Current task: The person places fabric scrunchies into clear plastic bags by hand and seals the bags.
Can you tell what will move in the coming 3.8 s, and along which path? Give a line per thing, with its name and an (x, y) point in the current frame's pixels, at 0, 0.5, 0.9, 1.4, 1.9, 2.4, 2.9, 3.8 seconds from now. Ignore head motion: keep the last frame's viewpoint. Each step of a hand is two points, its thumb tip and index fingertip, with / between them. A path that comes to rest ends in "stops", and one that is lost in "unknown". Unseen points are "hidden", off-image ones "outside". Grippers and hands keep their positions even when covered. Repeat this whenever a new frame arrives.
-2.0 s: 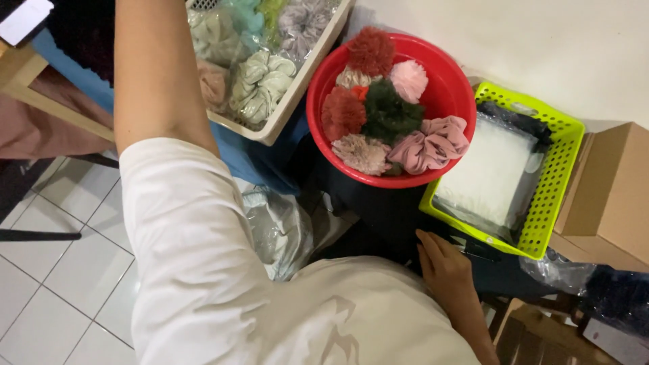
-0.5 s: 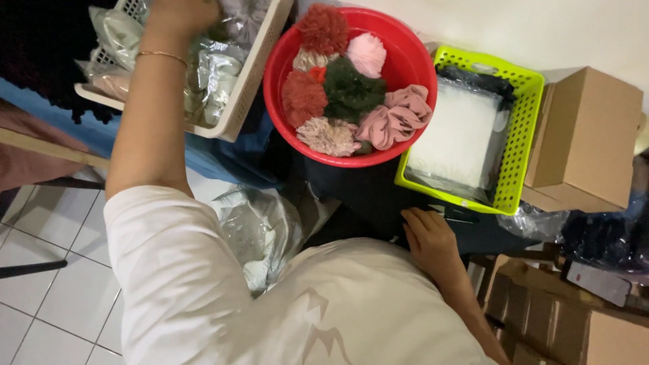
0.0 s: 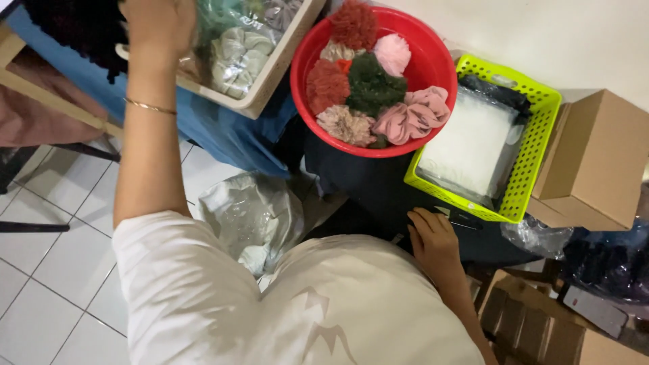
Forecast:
dusty pink fabric scrunchie: (413, 116) (413, 116) (413, 116) (413, 116) (413, 116) (424, 116) (414, 98) (501, 152)
small black thread snips: (453, 218) (453, 218) (453, 218) (453, 218) (452, 231) (452, 226) (484, 232) (525, 249)
right hand: (411, 223)/(408, 213) (424, 224)/(423, 212) (458, 232)/(457, 224) (440, 228)/(447, 216) (432, 232)/(442, 221) (438, 228)/(437, 228) (468, 238)/(465, 234) (513, 246)/(494, 224)

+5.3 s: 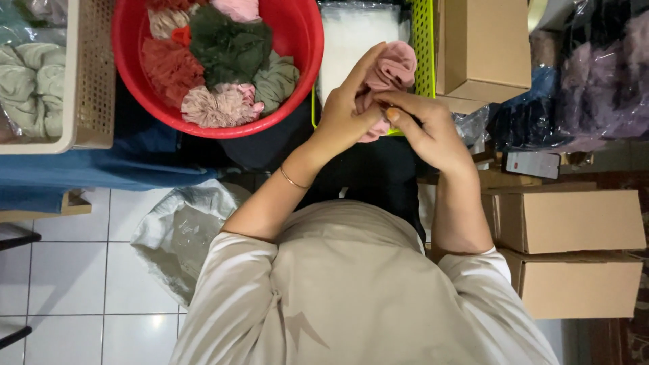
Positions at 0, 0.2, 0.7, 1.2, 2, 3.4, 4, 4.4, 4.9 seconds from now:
dusty pink fabric scrunchie: (387, 79) (385, 82) (383, 98) (380, 75) (379, 81) (377, 84) (380, 80) (375, 83) (384, 89)
small black thread snips: (401, 114) (402, 111) (412, 103) (409, 101) (415, 84) (423, 91) (431, 84) (407, 115) (407, 105)
left hand: (384, 106)/(383, 49) (381, 107)/(382, 50) (379, 107)/(384, 63) (375, 107)/(389, 46) (375, 95)/(379, 52) (370, 96)/(386, 78) (370, 102)/(385, 89) (363, 76)/(368, 80) (376, 101)/(372, 98)
right hand: (388, 111)/(376, 95) (389, 106)/(378, 91) (401, 101)/(391, 87) (399, 101)/(392, 82) (408, 81)/(400, 60) (427, 90)/(422, 73) (433, 85)/(424, 67) (392, 112)/(386, 92) (399, 103)/(396, 91)

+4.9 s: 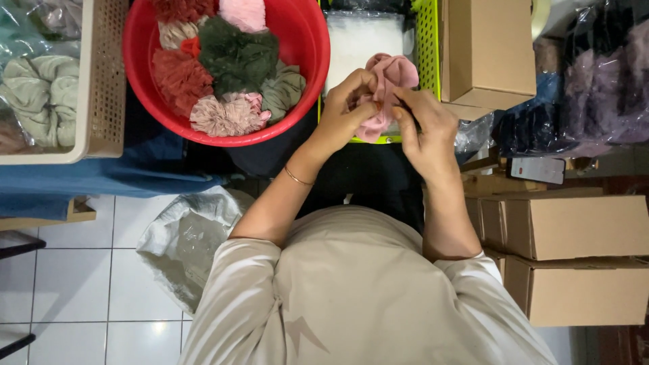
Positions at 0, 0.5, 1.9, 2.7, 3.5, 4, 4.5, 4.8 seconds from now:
small black thread snips: (407, 109) (406, 106) (406, 118) (405, 109) (413, 123) (413, 120) (418, 116) (402, 123)
left hand: (376, 105)/(372, 102) (376, 110)/(393, 67) (376, 104)/(387, 77) (389, 112)/(392, 65) (381, 115)/(373, 41) (384, 98)/(371, 43) (385, 107)/(373, 44) (384, 102)/(370, 43)
right hand: (399, 107)/(395, 95) (398, 100)/(395, 91) (393, 116)/(392, 101) (397, 107)/(393, 93) (397, 122)/(393, 104) (402, 118)/(399, 101) (406, 110)/(402, 96) (389, 122)/(388, 108)

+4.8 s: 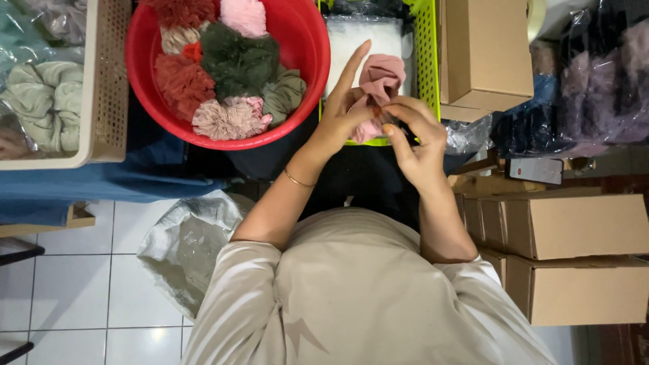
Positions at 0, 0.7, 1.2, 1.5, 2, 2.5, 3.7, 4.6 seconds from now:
small black thread snips: (399, 124) (399, 117) (409, 120) (406, 124) (405, 123) (419, 120) (416, 114) (411, 125)
left hand: (381, 104)/(367, 46) (389, 111)/(385, 60) (373, 111)/(385, 66) (369, 94)/(388, 66) (382, 109)/(389, 74) (382, 98)/(384, 106) (380, 116)/(389, 100) (376, 120)/(383, 61)
right hand: (386, 123)/(385, 109) (389, 113)/(388, 99) (397, 119)/(391, 103) (393, 123)/(385, 108) (392, 121)/(388, 103) (404, 117)/(398, 95) (406, 105)/(398, 99) (396, 124)/(393, 106)

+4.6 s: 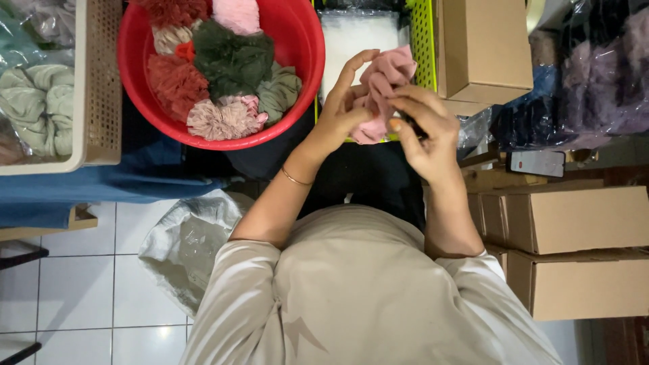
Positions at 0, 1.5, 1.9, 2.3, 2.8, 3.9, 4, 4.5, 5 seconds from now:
small black thread snips: (408, 121) (417, 116) (411, 126) (397, 117) (422, 116) (397, 132) (405, 125) (422, 116) (391, 136)
left hand: (372, 116)/(378, 56) (374, 107)/(383, 80) (374, 95)/(377, 99) (381, 115)/(384, 101) (372, 107)/(375, 63) (365, 82)/(377, 64) (372, 90)/(373, 62) (373, 108)/(382, 67) (369, 102)/(374, 50)
right hand: (393, 120)/(389, 102) (410, 112)/(404, 106) (401, 124)/(394, 110) (388, 115)/(390, 101) (411, 109)/(405, 95) (383, 128)/(375, 116) (393, 125)/(389, 107) (411, 110)/(409, 95) (373, 135)/(368, 119)

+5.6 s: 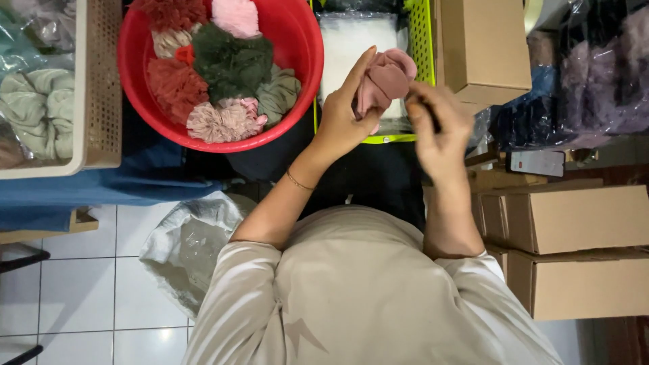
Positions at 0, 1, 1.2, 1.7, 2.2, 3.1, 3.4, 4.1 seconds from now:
dusty pink fabric scrunchie: (384, 84) (376, 78) (376, 76) (378, 95) (368, 86) (374, 83) stops
small black thread snips: (429, 113) (410, 100) (419, 100) (403, 105) (407, 115) (391, 95) (393, 94) (419, 90)
left hand: (376, 108)/(371, 53) (362, 106)/(359, 43) (363, 104)/(355, 41) (366, 116)/(378, 53) (366, 99)/(376, 50) (373, 106)/(388, 60) (373, 105)/(387, 57) (377, 112)/(389, 69)
right hand: (415, 103)/(408, 87) (401, 93)/(394, 83) (388, 98)/(410, 66) (386, 95)/(387, 100) (391, 113)/(391, 95) (397, 107)/(384, 97) (397, 104)/(385, 92) (414, 87)/(401, 68)

